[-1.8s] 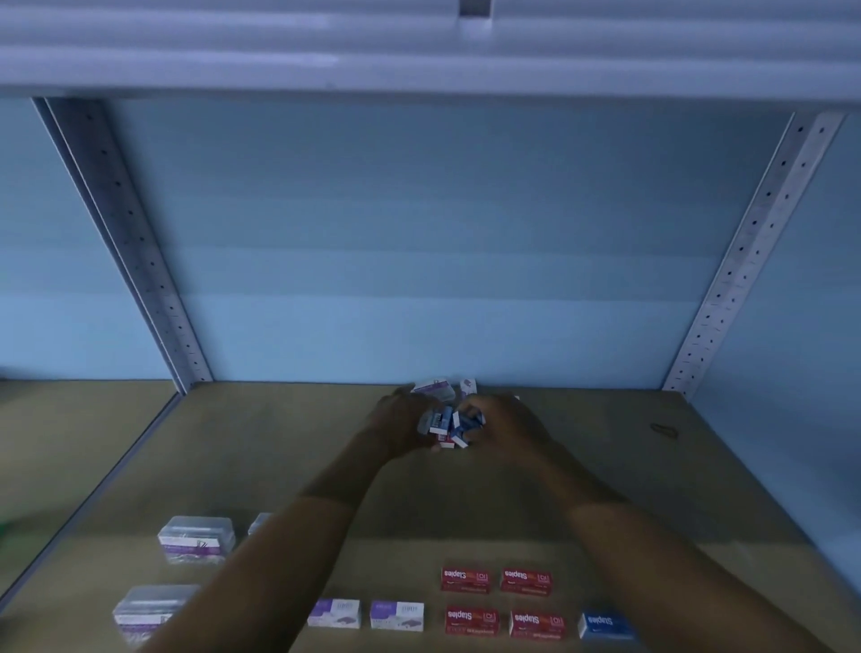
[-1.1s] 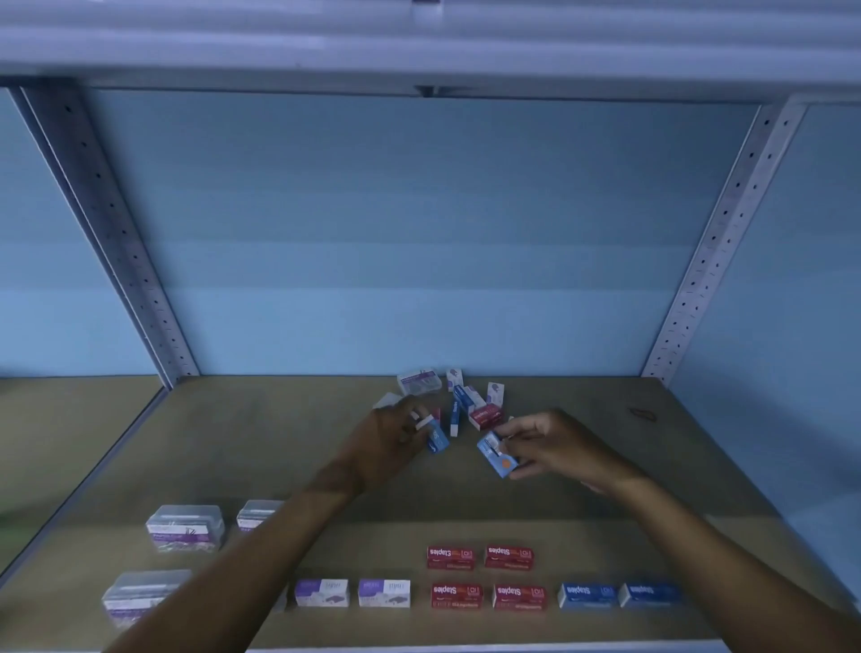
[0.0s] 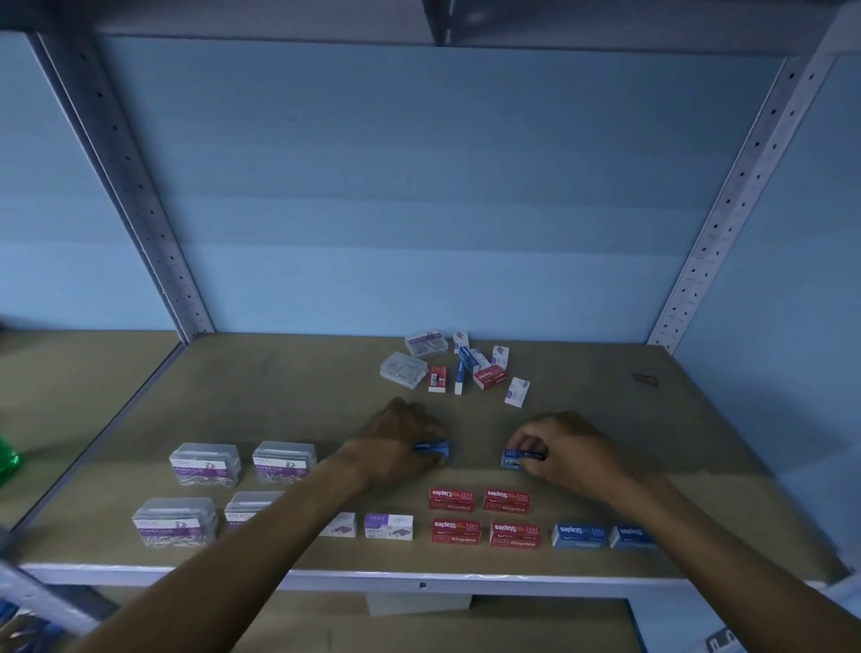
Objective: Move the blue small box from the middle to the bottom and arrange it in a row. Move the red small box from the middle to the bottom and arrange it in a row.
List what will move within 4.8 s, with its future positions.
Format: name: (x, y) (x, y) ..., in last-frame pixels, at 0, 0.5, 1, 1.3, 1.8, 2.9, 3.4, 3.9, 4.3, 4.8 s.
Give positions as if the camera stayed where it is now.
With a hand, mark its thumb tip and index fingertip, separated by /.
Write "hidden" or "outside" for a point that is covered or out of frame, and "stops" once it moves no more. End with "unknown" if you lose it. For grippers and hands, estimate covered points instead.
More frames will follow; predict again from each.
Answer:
blue staples box: (432, 448) (438, 443) (429, 451) (429, 449) (453, 446) (570, 499) stops
blue staples box: (519, 459) (517, 469) (532, 463) (534, 462) (551, 466) (626, 501) hidden hidden hidden hidden
red staples box: (437, 378) (437, 378) (437, 378) (437, 378) (437, 378) (437, 378) (437, 378) (430, 407) (427, 430) (443, 441)
red staples box: (490, 376) (490, 376) (490, 376) (490, 376) (490, 376) (490, 376) (488, 375) (478, 414) (487, 428) (483, 435)
left hand: (445, 453)/(444, 435) (429, 451)/(437, 421) (416, 462)/(430, 434) (429, 460)/(438, 436) (455, 446)/(457, 437) (558, 464)/(538, 449) (471, 419)/(446, 378) (449, 444)/(432, 404) (402, 418)/(438, 395) (443, 435)/(446, 428)
right hand: (521, 463)/(508, 453) (534, 473)/(518, 459) (544, 473)/(530, 457) (543, 459)/(506, 431) (544, 470)/(535, 461) (601, 483)/(597, 473) (490, 395)/(487, 371) (494, 417)/(467, 400) (480, 433)/(493, 410) (482, 449)/(479, 424)

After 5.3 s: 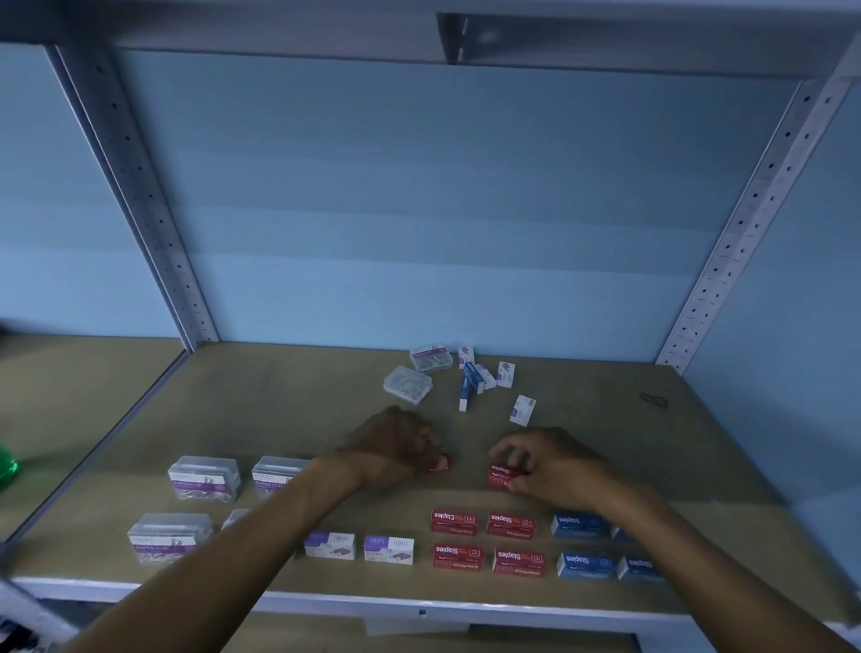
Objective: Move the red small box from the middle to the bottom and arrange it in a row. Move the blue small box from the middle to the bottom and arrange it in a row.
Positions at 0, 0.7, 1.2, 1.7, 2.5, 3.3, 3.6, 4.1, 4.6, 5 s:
red staples box: (439, 463) (454, 486) (455, 494) stops
red staples box: (504, 475) (507, 496) stops
blue staples box: (464, 393) (464, 393) (464, 393) (464, 393) (466, 393) (427, 445) (425, 449) (391, 460) (455, 436) (578, 475)
blue staples box: (472, 373) (472, 373) (472, 373) (472, 373) (476, 373) (498, 449) (499, 448) (460, 448) (513, 436) (630, 487)
left hand: (446, 458)/(441, 450) (456, 482)/(457, 468) (469, 472)/(455, 472) (460, 424)/(457, 398) (467, 408)/(467, 379) (436, 460)/(429, 424) (443, 468)/(428, 431) (387, 458)/(392, 453) (459, 436)/(456, 425) (572, 462)/(566, 445)
right hand: (507, 483)/(489, 459) (511, 497)/(501, 491) (508, 481)/(503, 477) (503, 420)/(494, 396) (487, 388)/(467, 366) (514, 455)/(475, 439) (512, 455)/(475, 441) (469, 451)/(453, 441) (521, 442)/(500, 426) (635, 497)/(612, 481)

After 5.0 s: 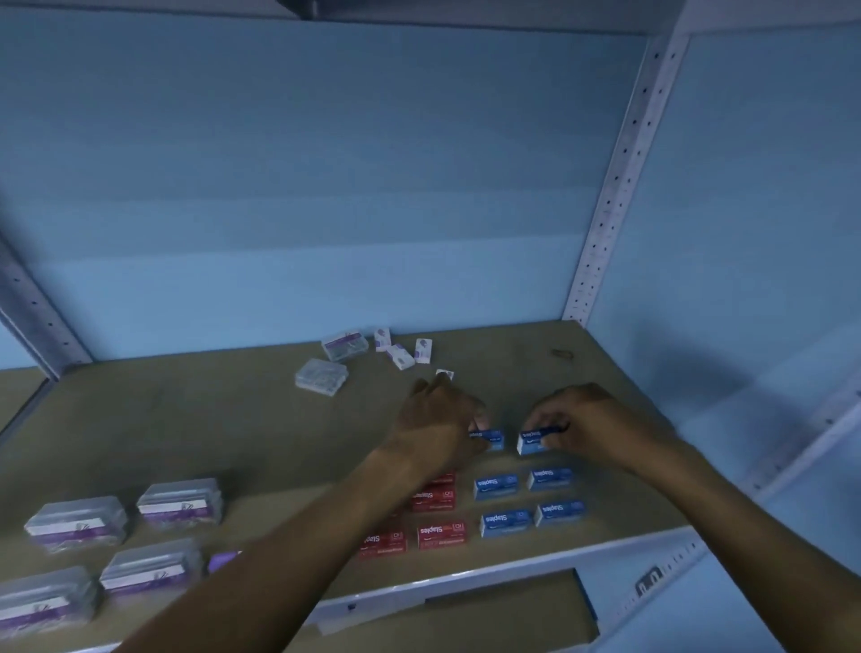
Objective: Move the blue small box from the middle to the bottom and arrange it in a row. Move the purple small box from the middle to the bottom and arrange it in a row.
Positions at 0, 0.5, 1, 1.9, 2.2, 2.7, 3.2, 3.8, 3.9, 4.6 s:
purple and white small box: (401, 357) (401, 357) (401, 357) (404, 409) (400, 411) (402, 411) (397, 412) (283, 454) (272, 468) (258, 516)
purple and white small box: (444, 376) (444, 376) (444, 376) (442, 407) (445, 409) (445, 406) (446, 404) (329, 446) (315, 459) (320, 508)
left hand: (484, 427)/(479, 411) (494, 452)/(491, 438) (414, 386)/(405, 358) (398, 409)/(407, 384) (395, 409)/(399, 387) (395, 396)/(401, 391) (395, 408)/(396, 397) (273, 453)/(281, 439) (263, 464)/(272, 446) (248, 515)/(255, 495)
right hand: (547, 448)/(526, 437) (547, 455)/(525, 443) (462, 410)/(462, 378) (452, 414)/(449, 401) (452, 416)/(446, 400) (454, 400)/(451, 407) (447, 407)/(442, 404) (331, 445)/(330, 435) (314, 459)/(315, 447) (316, 500)/(319, 493)

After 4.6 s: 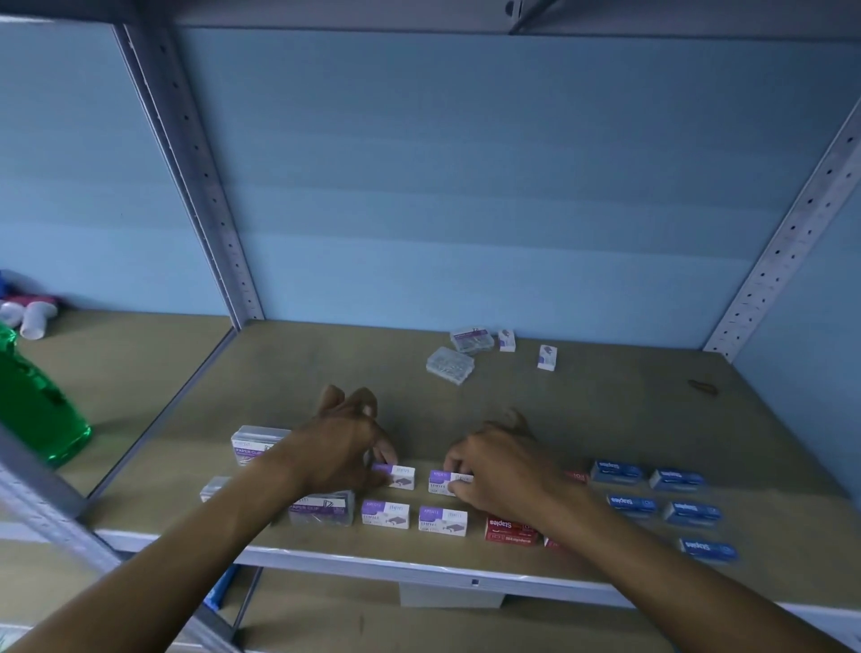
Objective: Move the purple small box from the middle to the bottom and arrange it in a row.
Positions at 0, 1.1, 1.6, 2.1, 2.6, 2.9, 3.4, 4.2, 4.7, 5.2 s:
purple and white small box: (506, 341) (506, 341) (511, 360) (515, 404) (516, 419) (518, 423) (515, 414) (500, 422) (429, 420) (406, 449)
purple and white small box: (546, 357) (546, 357) (550, 368) (556, 410) (568, 423) (571, 427) (572, 426) (571, 429) (481, 422) (453, 453)
left hand: (393, 473)/(397, 457) (501, 369)/(504, 335) (504, 377)/(506, 361) (490, 394)/(518, 372) (511, 410)/(514, 393) (513, 400)/(514, 399) (522, 417)/(522, 394) (505, 417)/(505, 402) (434, 415)/(434, 399) (406, 443)/(409, 430)
right hand: (450, 475)/(451, 470) (540, 379)/(541, 357) (560, 393)/(543, 363) (569, 414)/(551, 385) (574, 424)/(578, 420) (578, 431)/(582, 426) (577, 429)/(572, 420) (570, 427)/(563, 424) (481, 426)/(481, 417) (452, 454)/(451, 447)

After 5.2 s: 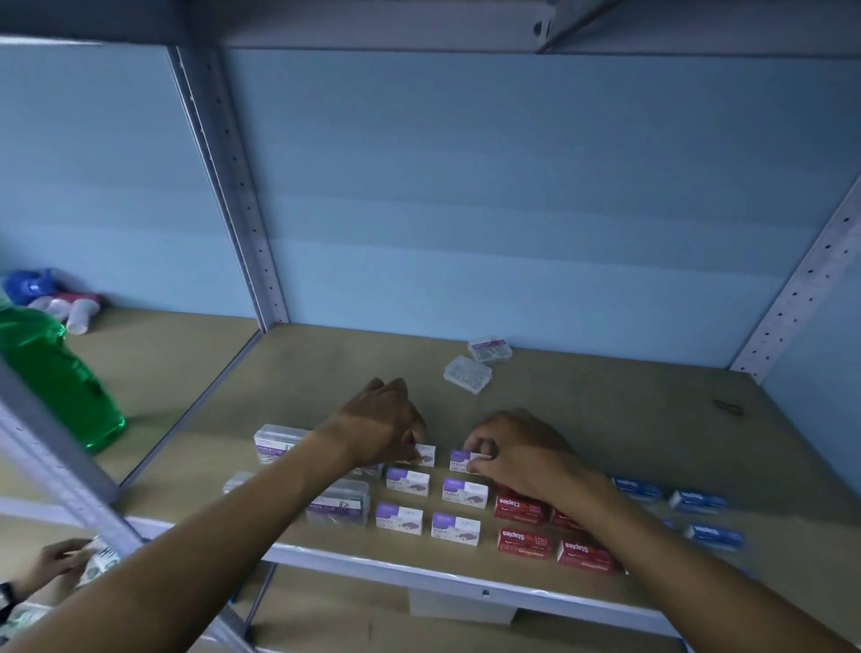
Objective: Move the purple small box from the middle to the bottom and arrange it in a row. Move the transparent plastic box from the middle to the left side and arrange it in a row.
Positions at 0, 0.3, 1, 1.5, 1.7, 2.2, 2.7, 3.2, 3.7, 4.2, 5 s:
clear plastic box with purple label: (467, 374) (467, 374) (470, 372) (456, 393) (454, 397) (450, 396) (449, 398) (450, 394) (439, 402) (444, 400) (443, 388)
clear plastic box with purple label: (490, 350) (490, 350) (486, 348) (499, 368) (501, 375) (509, 377) (514, 385) (515, 384) (523, 396) stops
left hand: (422, 449)/(425, 436) (426, 430)/(425, 423) (464, 406)/(462, 362) (446, 392)/(447, 383) (444, 390)/(443, 382) (444, 402)/(439, 375) (447, 408)/(442, 385) (450, 406)/(446, 371) (438, 386)/(471, 381) (432, 400)/(439, 380) (440, 401)/(442, 369)
right hand: (467, 462)/(466, 455) (474, 427)/(475, 424) (524, 406)/(499, 340) (519, 408)/(507, 369) (521, 407)/(512, 379) (519, 408)/(510, 359) (521, 408)/(516, 372) (520, 403)/(518, 374) (526, 416)/(524, 388) (520, 415)/(519, 389) (518, 414)/(515, 393)

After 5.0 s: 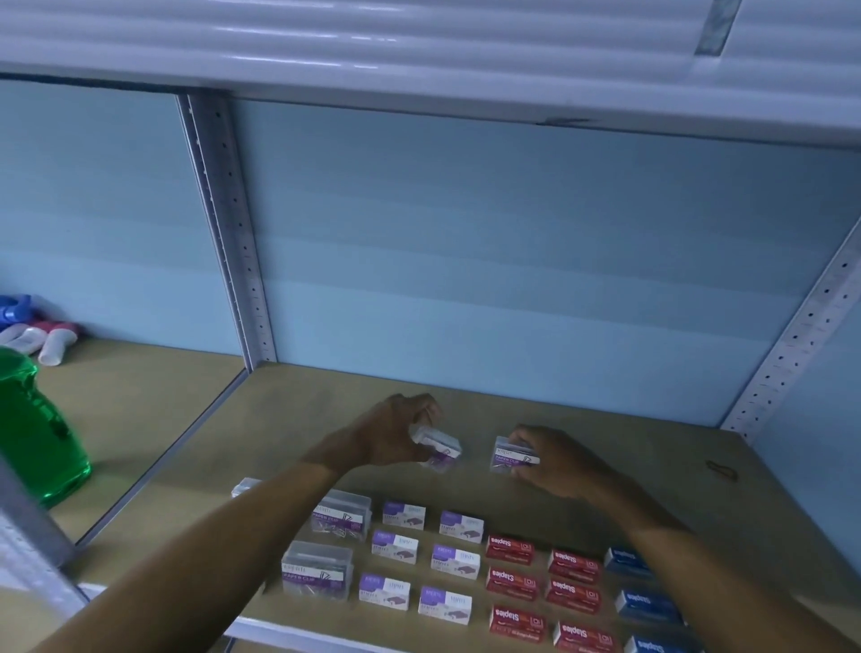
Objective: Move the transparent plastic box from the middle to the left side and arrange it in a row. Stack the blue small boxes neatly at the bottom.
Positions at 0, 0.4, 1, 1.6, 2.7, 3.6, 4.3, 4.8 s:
blue staples box: (648, 605) (648, 605) (648, 605) (648, 605) (648, 605) (640, 598) (651, 618) (660, 636)
blue staples box: (707, 621) (707, 621) (707, 621) (707, 621) (707, 621) (731, 631) (717, 643) outside
clear plastic box with purple label: (436, 446) (403, 443) (287, 460) (285, 458) (424, 529) stops
clear plastic box with purple label: (515, 455) (473, 448) (353, 468) (353, 470) (400, 493) stops
blue staples box: (654, 646) hidden hidden hidden outside outside stops
left hand: (431, 456)/(434, 421) (405, 444)/(411, 427) (292, 461)/(309, 445) (291, 462)/(309, 437) outside/(668, 635) (677, 617)/(664, 582) (678, 628)/(669, 611) (699, 651)/(673, 624)
right hand: (511, 472)/(508, 448) (472, 460)/(471, 442) (357, 477)/(356, 455) (363, 473)/(363, 444) outside/(725, 644) (734, 617)/(723, 593) (714, 632)/(698, 615) (719, 642)/(703, 629)

